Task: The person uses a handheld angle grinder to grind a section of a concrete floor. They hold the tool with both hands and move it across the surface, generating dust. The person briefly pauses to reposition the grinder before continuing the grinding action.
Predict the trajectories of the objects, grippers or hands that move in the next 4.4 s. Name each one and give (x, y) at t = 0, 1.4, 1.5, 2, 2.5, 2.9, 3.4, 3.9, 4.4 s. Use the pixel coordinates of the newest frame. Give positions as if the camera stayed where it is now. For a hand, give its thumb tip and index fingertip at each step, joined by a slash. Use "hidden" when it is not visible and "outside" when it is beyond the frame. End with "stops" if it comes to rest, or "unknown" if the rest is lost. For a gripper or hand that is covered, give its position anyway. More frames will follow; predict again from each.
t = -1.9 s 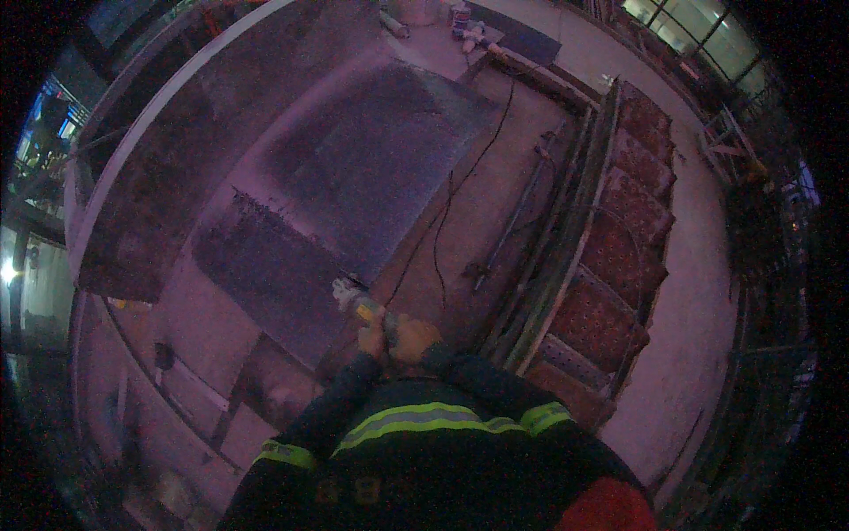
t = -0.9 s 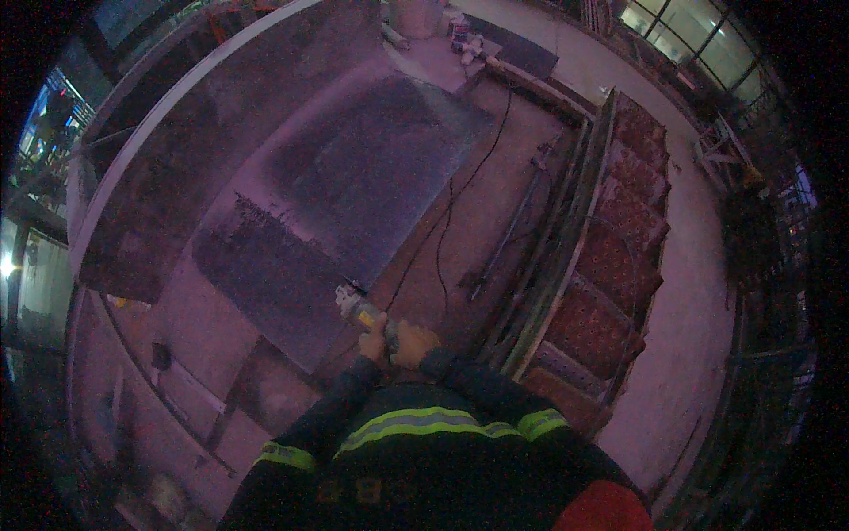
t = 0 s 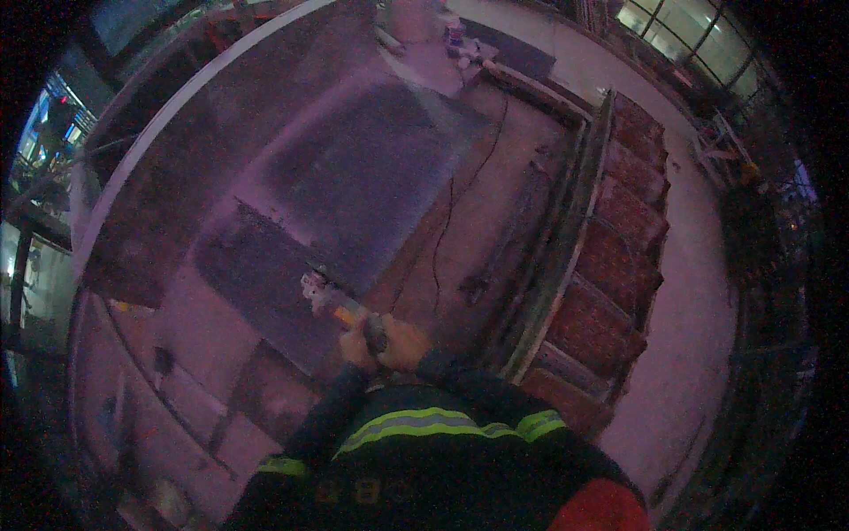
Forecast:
angle grinder: (340, 308) (398, 167) (387, 166) (404, 145) (454, 53) outside stops
narrow dark tile offcut: (268, 284) (268, 284) (268, 284) (268, 284) (268, 284) (268, 284) (268, 284) (334, 281) (399, 353)
left hand: (367, 318)/(368, 324) (335, 370)/(331, 382) (342, 370)/(335, 384) (354, 311)/(363, 334) (381, 269)/(394, 269) (376, 312)/(382, 326) (360, 348)/(343, 352) (367, 373)/(359, 368) (428, 396)/(429, 396)
right hand: (380, 357)/(385, 319) (427, 197)/(437, 180) (417, 200)/(424, 181) (423, 174)/(424, 158) (464, 158)/(462, 140) (444, 194)/(449, 169) (439, 289)/(444, 283) (363, 250)/(353, 245) (355, 257)/(356, 265)

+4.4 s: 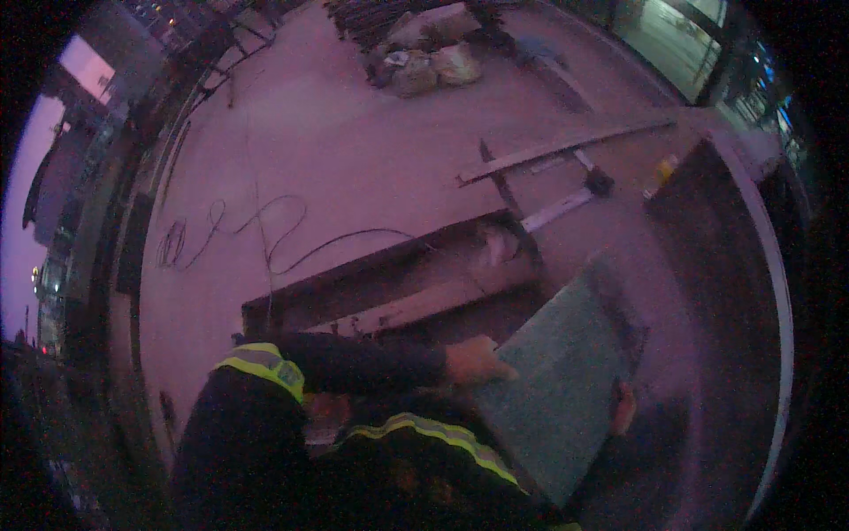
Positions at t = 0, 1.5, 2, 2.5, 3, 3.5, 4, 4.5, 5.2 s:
narrow dark tile offcut: (560, 378) (408, 448) hidden hidden hidden hidden hidden hidden hidden
left hand: (517, 379)/(503, 375) (367, 474)/(353, 463) outside/(564, 519) (673, 510)/(678, 491) (638, 509)/(641, 486) outside outside outside outside
right hand: (623, 384)/(613, 380) (595, 377)/(600, 362) outside/(605, 526) outside outside unknown

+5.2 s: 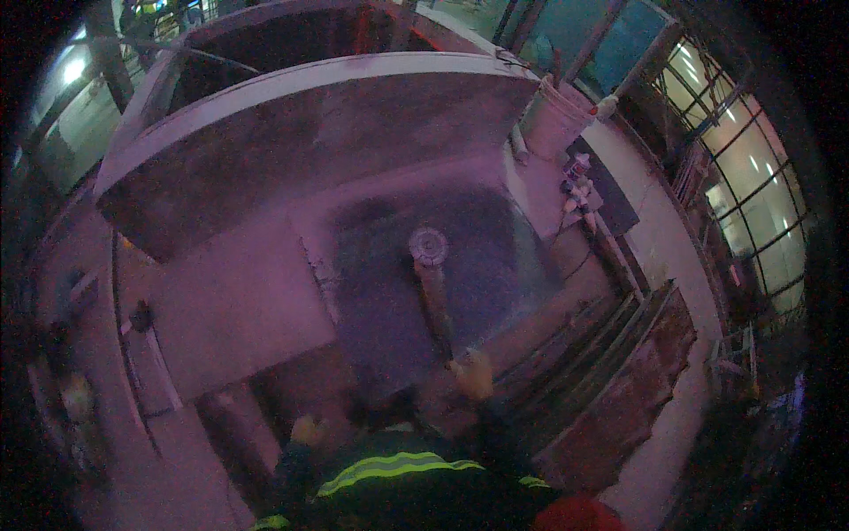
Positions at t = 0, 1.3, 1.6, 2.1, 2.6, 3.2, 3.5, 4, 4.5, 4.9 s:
angle grinder: (431, 281) (431, 281) (431, 281) (431, 281) (431, 281) (431, 281) (446, 279) (497, 282) (625, 250) (561, 206)
left hand: (332, 425)/(318, 422) (332, 429)/(320, 426) (338, 424)/(327, 422) (379, 416)/(367, 417) (368, 400)/(357, 394) (323, 381)/(319, 386) (321, 372)/(308, 374) (377, 404)/(353, 404) (360, 432)/(342, 435) (418, 441)/(401, 448)
right hand: (452, 365)/(465, 354) (460, 383)/(473, 368) (458, 389)/(471, 375) (474, 385)/(484, 372) (516, 373)/(534, 360) (527, 323)/(544, 314) (419, 322)/(423, 311) (489, 322)/(487, 315) (617, 275)/(625, 266) (550, 226)/(558, 222)

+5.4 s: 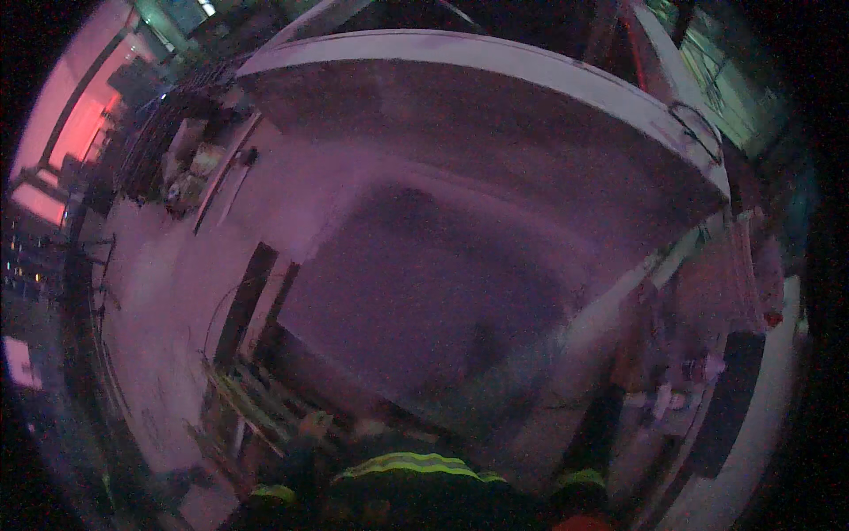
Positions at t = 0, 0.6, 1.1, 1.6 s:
angle grinder: (631, 339) (608, 348) stops
large dark tile: (418, 305) (428, 304) (454, 302) (413, 317)
left hand: (328, 414)/(320, 408) (284, 307)/(280, 306) (318, 294)/(321, 296) (281, 364)/(280, 363)
right hand: (617, 349)/(628, 351) (571, 395)/(585, 389) (492, 381)/(514, 378) (481, 405)/(499, 404)

